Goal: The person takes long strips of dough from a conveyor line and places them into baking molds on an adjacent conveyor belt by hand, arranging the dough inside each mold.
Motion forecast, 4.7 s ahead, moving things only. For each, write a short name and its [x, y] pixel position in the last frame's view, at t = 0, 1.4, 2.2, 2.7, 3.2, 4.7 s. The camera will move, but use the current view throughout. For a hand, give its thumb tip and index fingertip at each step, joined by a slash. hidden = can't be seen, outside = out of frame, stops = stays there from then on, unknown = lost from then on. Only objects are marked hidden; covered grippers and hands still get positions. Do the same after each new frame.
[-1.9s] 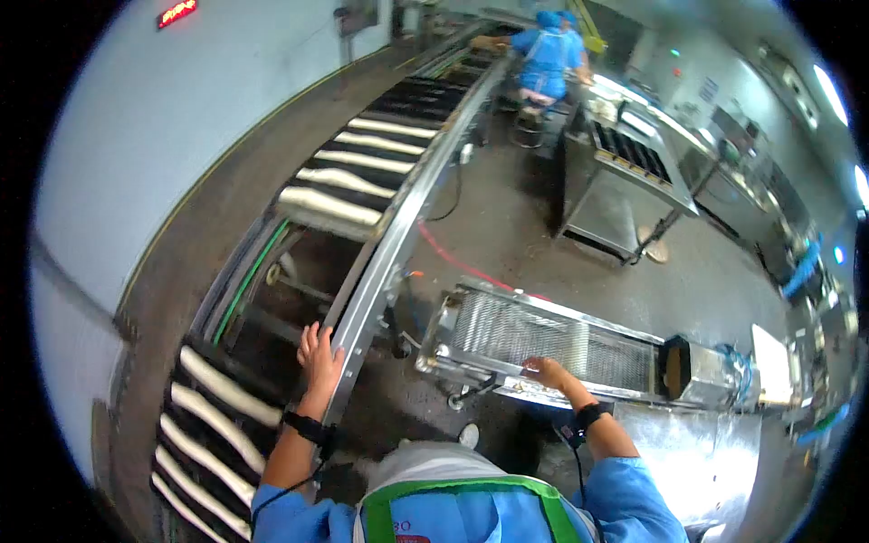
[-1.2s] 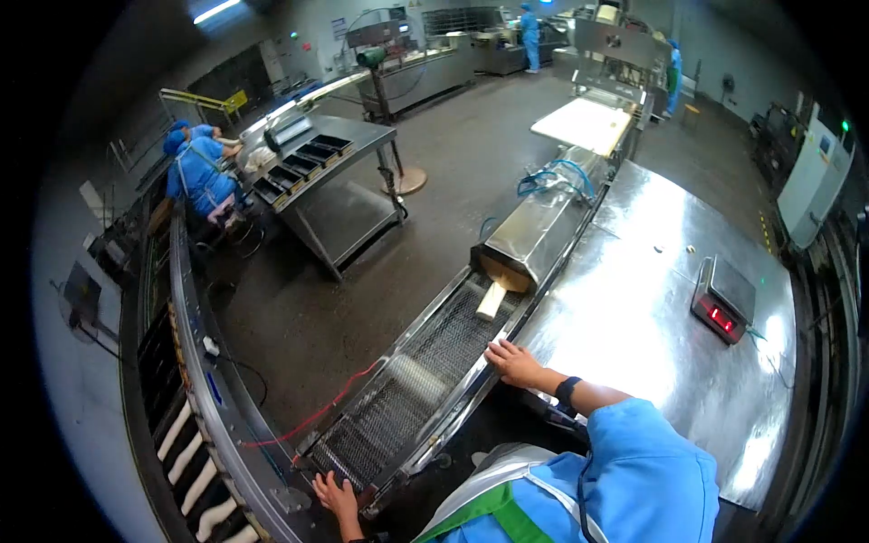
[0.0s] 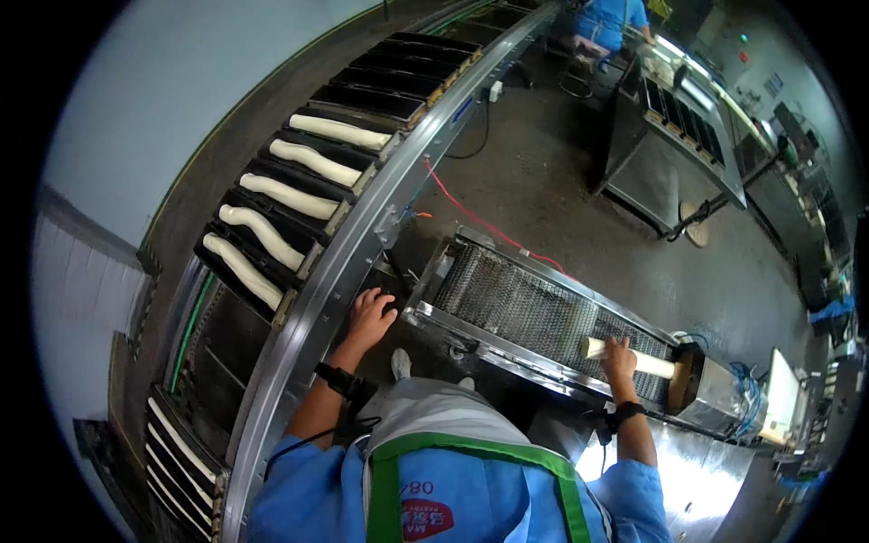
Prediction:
long white dough strip: [635, 360] [352, 112] [349, 101] stops
long white dough strip: hidden hidden [610, 112] [381, 87] stops
black five-slot baking mold: [396, 79] [403, 70] [404, 64] [394, 69] [431, 72] [405, 56]
left hand: [393, 314]/[389, 298] [382, 137]/[377, 124] [393, 118]/[385, 107] [393, 119]/[384, 109] [400, 113]/[393, 107] [400, 109]/[392, 102]
right hand: [606, 356]/[611, 344] [605, 277]/[606, 262] [674, 134]/[683, 127] [422, 98]/[430, 86] [562, 225]/[570, 213] [450, 73]/[458, 67]

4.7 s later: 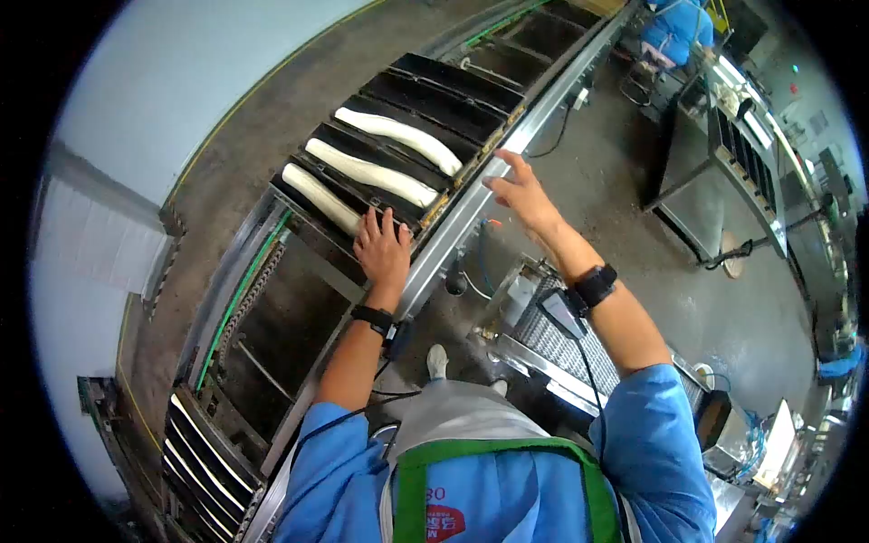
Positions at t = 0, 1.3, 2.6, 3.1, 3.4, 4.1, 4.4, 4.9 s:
long white dough strip: hidden hidden hidden hidden hidden hidden [753, 366] [506, 59]
black five-slot baking mold: [401, 143] [458, 148] [391, 132] [452, 158] [440, 170] [451, 184] [409, 163] [381, 114]
left hand: [402, 226]/[387, 211] [389, 214]/[372, 197] [381, 242]/[366, 225] [383, 238]/[370, 220] [366, 240]/[351, 223] [370, 269]/[360, 248] [350, 267]/[339, 247] [331, 260]/[325, 239]
right hand: [489, 179]/[500, 153] [686, 421]/[695, 411] [519, 165]/[520, 148] [641, 363]/[646, 355] [658, 415]/[670, 405] [695, 404]/[697, 401] [782, 352]/[784, 349] [590, 57]/[587, 58]

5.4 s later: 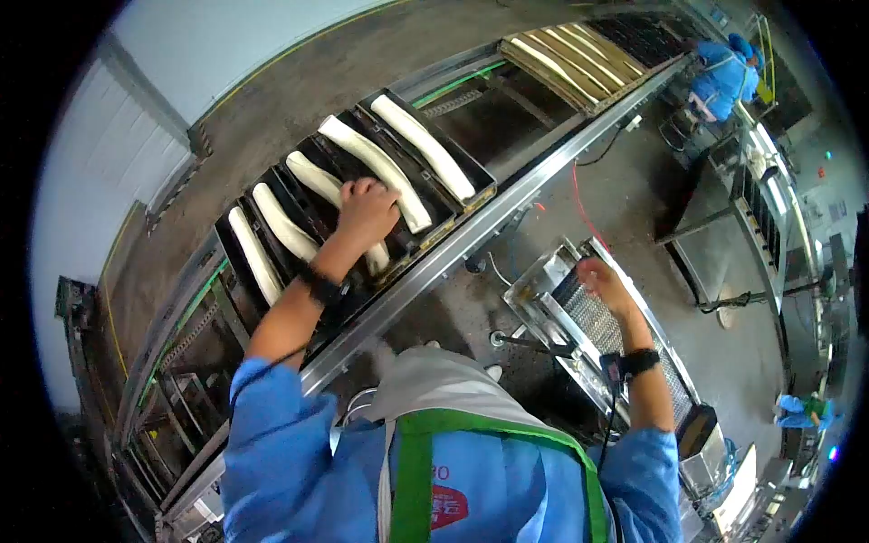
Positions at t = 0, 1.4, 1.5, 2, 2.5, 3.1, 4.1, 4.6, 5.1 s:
long white dough strip: [337, 197] [356, 180] [356, 180] [356, 180] [356, 180] [356, 180] hidden hidden hidden
long white dough strip: hidden [724, 359] [724, 359] [724, 359] [729, 349] [718, 324] [736, 61] [784, 145] [822, 307]
black five-slot baking mold: [346, 206] [434, 135] [434, 135] [434, 135] [434, 135] [434, 135] [434, 135] hidden hidden
left hand: [392, 206]/[396, 196] [460, 158]/[456, 139] [501, 153]/[497, 133] [581, 175]/[580, 134] [594, 171]/[591, 132] [538, 66]/[547, 68] [593, 53]/[591, 60] [670, 72]/[666, 77] [728, 160]/[728, 161]
right hand: [581, 276]/[580, 268] [661, 266]/[660, 265] [672, 278]/[672, 277] [720, 357]/[727, 353] [734, 330]/[742, 310] [717, 294]/[720, 278] [784, 59]/[781, 57] [808, 114]/[809, 117] [849, 293]/[847, 301]

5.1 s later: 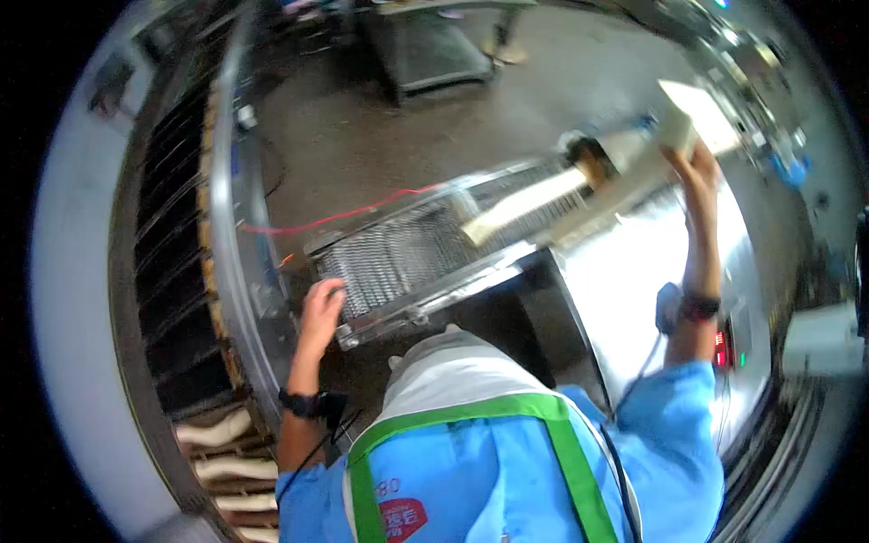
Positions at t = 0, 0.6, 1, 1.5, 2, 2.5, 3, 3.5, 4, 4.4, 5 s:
long white dough strip: [627, 187] [299, 88] [172, 166] [190, 231] stops
long white dough strip: [524, 204] [524, 204] [524, 204] [424, 204] [294, 152] [195, 169] stops
long white dough strip: hidden hidden hidden [493, 161] [465, 142] [442, 127] [423, 115] [332, 73] [188, 136] [199, 149] [199, 149]
black five-slot baking mold: [140, 223] [140, 223] [140, 223] [140, 223] [140, 223] [140, 223] [182, 157] [181, 152] [181, 161] [202, 148] [204, 142]
left hand: [340, 294]/[340, 284] [274, 373]/[268, 364] [238, 377]/[234, 371] [240, 304]/[238, 296] [238, 266]/[235, 261] [227, 218]/[215, 212] [222, 204]/[217, 201] [221, 195]/[216, 200] [225, 196]/[220, 201] [229, 192]/[227, 198] [228, 186]/[225, 190]
right hand: [670, 154]/[667, 141] [213, 70]/[229, 53] [156, 155]/[159, 144] [424, 201]/[408, 184] [260, 146]/[262, 147] [159, 127]/[165, 123] [414, 130]/[409, 123] [337, 75]/[333, 66] [203, 123]/[205, 108] [353, 114]/[347, 105] [405, 117]/[396, 108]

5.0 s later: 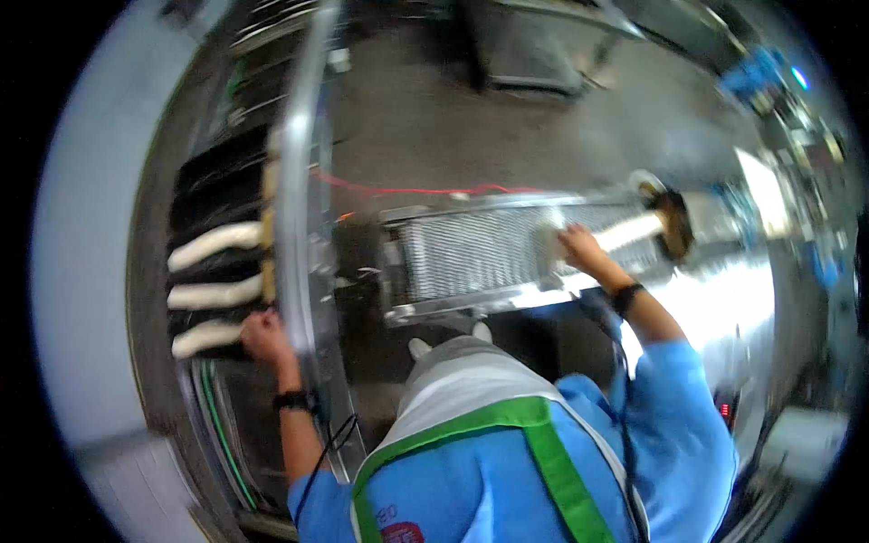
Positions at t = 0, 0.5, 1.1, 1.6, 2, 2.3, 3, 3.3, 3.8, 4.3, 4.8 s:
long white dough strip: [618, 236] [292, 107] [222, 193] [222, 193] [222, 193] [222, 193] [222, 193] [222, 193] [222, 193] [222, 193] hidden
long white dough strip: hidden hidden [642, 242] [644, 231] [619, 169] [275, 50] [250, 112] [250, 112] [250, 112] [250, 112] hidden
long white dough strip: hidden hidden hidden hidden hidden hidden hidden [659, 197] [659, 197] [637, 192] [625, 176]
black five-slot baking mold: [220, 244] [204, 252] [212, 245] [227, 236] [217, 240] [196, 238] [221, 191] [221, 191] [221, 191] [221, 191] hidden
left hand: [269, 313]/[264, 319] [267, 310]/[262, 319] [268, 313]/[264, 318] [260, 312]/[254, 317] [272, 313]/[269, 323] [264, 318]/[260, 328] [288, 237]/[284, 234] [420, 165]/[419, 160] [424, 164]/[422, 160] [367, 173]/[365, 170] [416, 133]/[420, 129]
right hand: [568, 256]/[558, 236] [373, 8]/outside [473, 211]/[466, 199] [599, 242]/[600, 237] [621, 140]/[616, 128] outside [522, 179]/[523, 168] [618, 223]/[621, 220] [648, 210]/[657, 183] [629, 187]/[628, 173] [658, 171]/[659, 155]

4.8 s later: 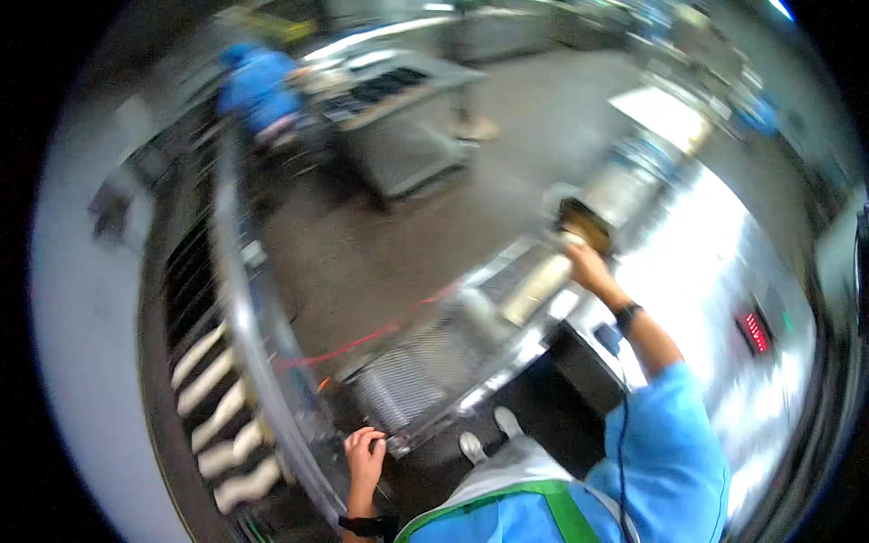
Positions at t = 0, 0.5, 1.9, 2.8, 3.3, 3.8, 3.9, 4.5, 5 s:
long white dough strip: [543, 282] [753, 283] [760, 286] [658, 323] [195, 435] [226, 475] [226, 476] [223, 446] [223, 446]
long white dough strip: hidden hidden [526, 251] [436, 357] [225, 510] [250, 504] [259, 501] [239, 487] [239, 487]
long white dough strip: hidden hidden hidden hidden hidden hidden hidden [376, 237] [413, 236]
black five-slot baking mold: [194, 278] [194, 278] [194, 278] [194, 278] [194, 278] [194, 278] [194, 278] [215, 413] [211, 417]
left hand: [382, 444]/[380, 436] [492, 370]/[487, 365] [523, 281]/[509, 258] [428, 350]/[431, 325] [241, 507]/[240, 501] [261, 482]/[257, 483] [278, 482]/[267, 485] [274, 469]/[272, 474] [262, 461]/[266, 467]
right hand: [572, 266]/[562, 247] [754, 287]/[763, 278] [759, 302]/[762, 292] [656, 317]/[648, 308] [213, 461]/[205, 436] [258, 464]/[250, 462] [255, 464]/[249, 465] [277, 372]/[268, 371] [416, 266]/[400, 263]

